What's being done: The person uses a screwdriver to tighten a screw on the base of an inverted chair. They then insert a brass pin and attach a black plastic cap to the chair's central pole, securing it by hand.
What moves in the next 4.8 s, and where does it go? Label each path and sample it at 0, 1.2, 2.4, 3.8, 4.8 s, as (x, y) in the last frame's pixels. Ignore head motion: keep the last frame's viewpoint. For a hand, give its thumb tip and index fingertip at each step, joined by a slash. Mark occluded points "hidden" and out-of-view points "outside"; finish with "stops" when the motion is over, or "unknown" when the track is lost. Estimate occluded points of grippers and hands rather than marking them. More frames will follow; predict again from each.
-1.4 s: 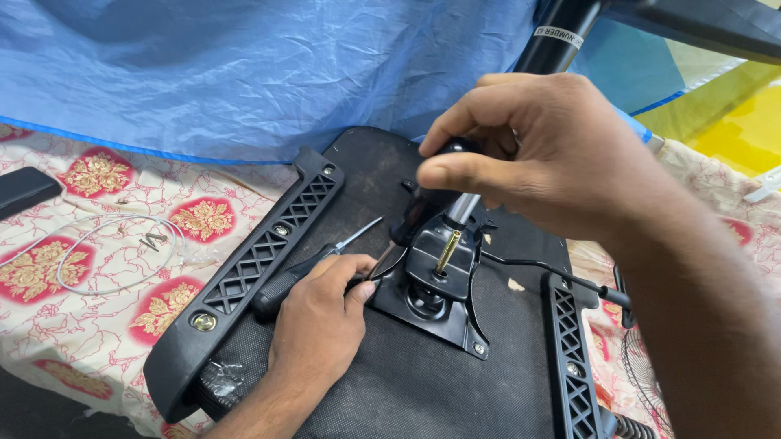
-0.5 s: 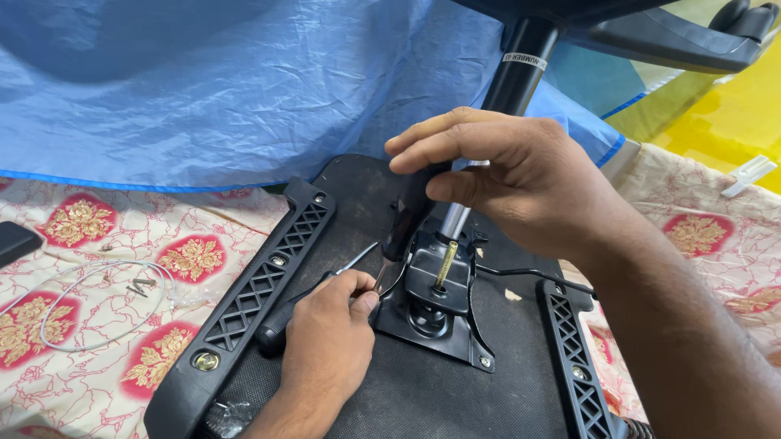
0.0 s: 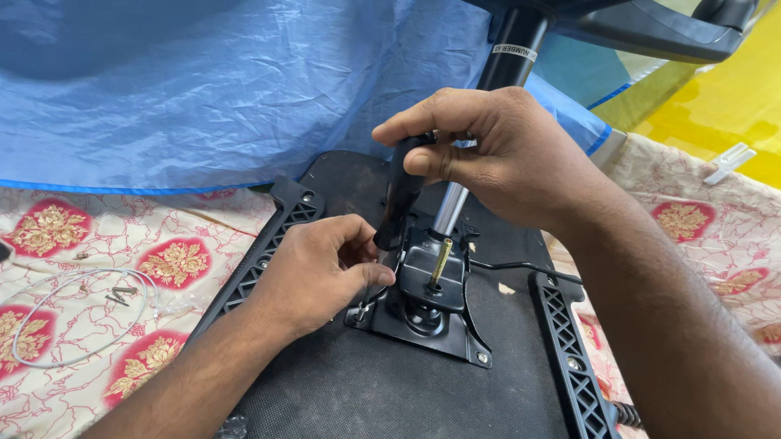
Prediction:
black-handled screwdriver: (398, 207) (403, 213) (399, 202) (405, 205) (425, 227)
small silver screw: (358, 318) (338, 310) (348, 309) stops
left hand: (390, 279)/(368, 265) (372, 287)/(382, 268) (378, 286)/(381, 282) (379, 293)/(379, 289) (378, 291)/(382, 293)
right hand: (405, 167)/(386, 137) (424, 180)/(406, 142) (426, 163)/(376, 124) (412, 60)/(457, 74) (408, 68)/(439, 91)

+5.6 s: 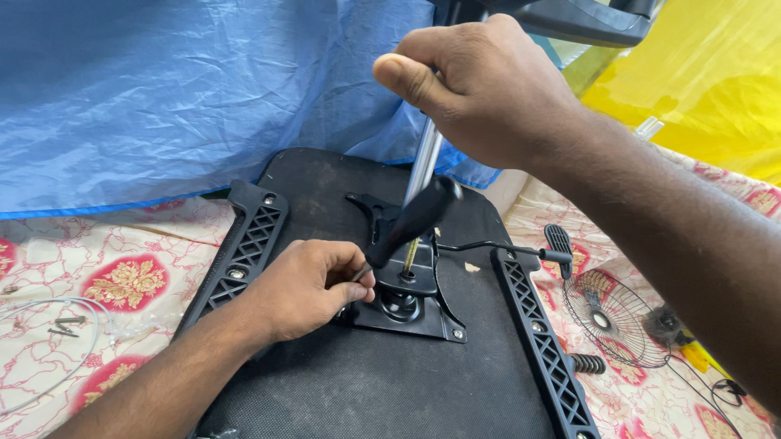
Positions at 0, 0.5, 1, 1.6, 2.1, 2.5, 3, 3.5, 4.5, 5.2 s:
black-handled screwdriver: (408, 226) (398, 218) (391, 203) (382, 208) (398, 216) (377, 208) (339, 211) (364, 213) (360, 212) (356, 213)
left hand: (365, 287)/(365, 289) (358, 272)/(362, 270) (361, 265)/(375, 268) (358, 271)/(367, 272) (360, 281)/(365, 281) (367, 282)/(369, 274) (371, 282)/(376, 261) (367, 281)/(374, 256) (366, 280)/(371, 262) (366, 282)/(370, 263)
right hand: (392, 78)/(420, 87) (415, 187)/(404, 169) (417, 176)/(386, 156) (413, 184)/(374, 178) (388, 125)/(383, 110) (410, 180)/(370, 168) (357, 159)/(339, 96) (388, 180)/(362, 183) (378, 125)/(369, 93) (377, 117)/(387, 105)

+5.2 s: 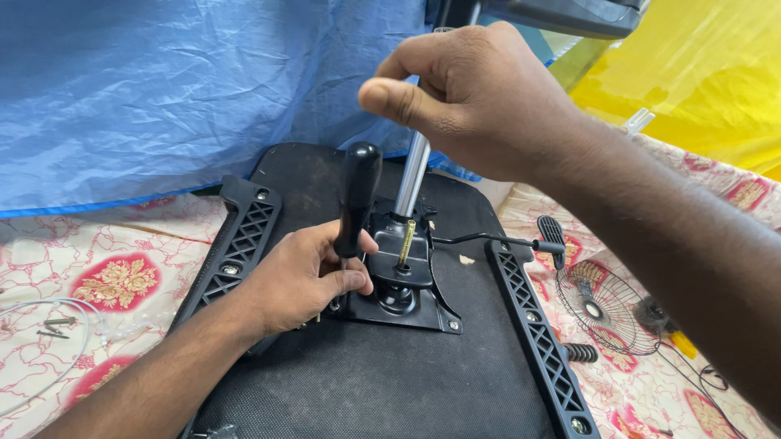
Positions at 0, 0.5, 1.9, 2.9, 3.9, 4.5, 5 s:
black-handled screwdriver: (356, 205) (381, 212) (373, 205) (375, 214) (390, 221) (393, 223) (386, 215)
left hand: (366, 276)/(370, 256) (368, 281)/(377, 254) (357, 269)/(359, 270) (360, 287)/(364, 286) (361, 288)/(363, 283) (364, 279)/(374, 276) (367, 276)/(371, 283)
right hand: (379, 107)/(389, 95) (356, 109)/(380, 95) (362, 165)/(360, 144) (355, 221)/(342, 183) (402, 217)/(410, 192) (363, 240)/(355, 202) (353, 229)/(333, 184)

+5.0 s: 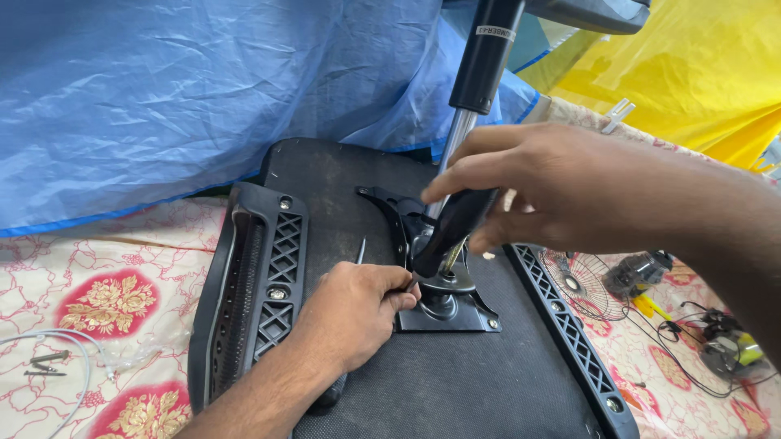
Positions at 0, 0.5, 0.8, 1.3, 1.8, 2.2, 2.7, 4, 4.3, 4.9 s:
black-handled screwdriver: (449, 232) (463, 237) (459, 249) (458, 246) (468, 244) (460, 259) (458, 264) (463, 269) (460, 266) (459, 264)
left hand: (419, 293)/(417, 297) (412, 317)/(407, 310) (416, 315)/(411, 308) (426, 303)/(424, 296) (415, 323)/(413, 310) (418, 328)/(408, 318) (396, 330)/(401, 326) (407, 331)/(406, 331) (406, 330)/(404, 331) (401, 335)/(404, 331)
right hand: (446, 257)/(405, 204) (481, 250)/(444, 225) (474, 234)/(457, 209) (465, 217)/(465, 211) (493, 258)/(466, 229) (468, 250)/(463, 233) (491, 281)/(485, 255) (476, 286)/(462, 276) (487, 280)/(455, 271) (467, 277)/(456, 271)

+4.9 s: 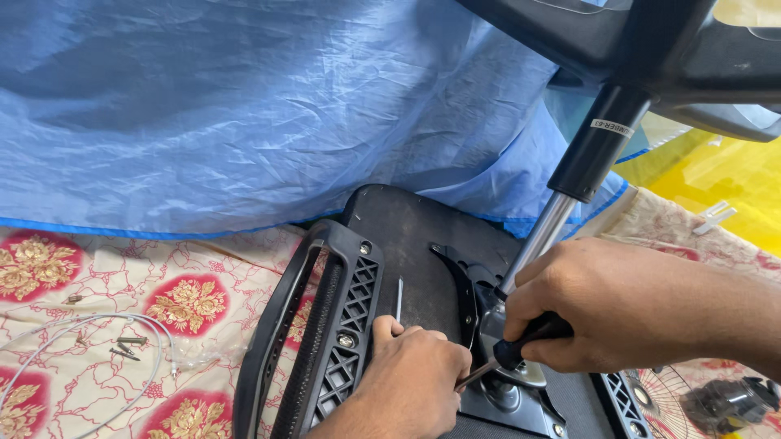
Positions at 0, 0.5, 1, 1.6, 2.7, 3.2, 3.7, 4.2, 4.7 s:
black-handled screwdriver: (525, 339) (526, 342) (533, 347) (538, 353) (540, 344) (544, 361) (539, 358) (542, 340) (545, 337)
left hand: (449, 399)/(453, 395) (454, 404)/(454, 399) (455, 405)/(449, 399) (454, 406)/(448, 398) (450, 395)/(443, 386) (454, 391)/(442, 394) (461, 384)/(457, 388) (451, 391)/(445, 381) (445, 372)/(467, 348)
right hand: (537, 359)/(524, 348) (569, 366)/(524, 346) (559, 371)/(527, 353) (558, 378)/(535, 365) (573, 369)/(532, 346) (553, 362)/(539, 352) (580, 362)/(540, 358) (554, 327)/(554, 324) (588, 344)/(536, 331)

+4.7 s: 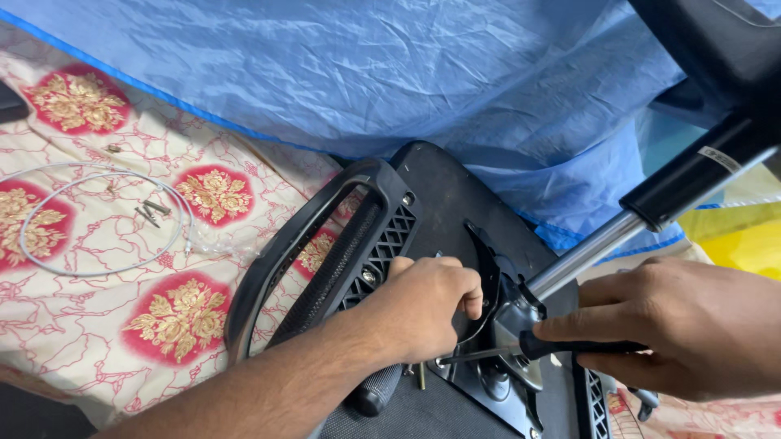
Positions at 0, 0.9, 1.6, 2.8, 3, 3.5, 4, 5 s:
black-handled screwdriver: (552, 344) (552, 358) (552, 364) (487, 421) (472, 390) (486, 349) (474, 343) (448, 330)
small silver screw: (442, 362) hidden hidden (450, 341) (450, 341) (450, 341) hidden hidden
left hand: (439, 338)/(469, 324) (423, 346)/(435, 356) (431, 349)/(436, 346) (430, 323)/(467, 313) (457, 319)/(484, 315) (474, 335)/(477, 322) (568, 317)/(554, 283) (529, 326)/(520, 307)
right hand: (594, 365)/(543, 335) (571, 375)/(550, 355) (585, 389)/(551, 351) outside/(513, 414) outside/(484, 390) outside outside (534, 431)/(549, 429)

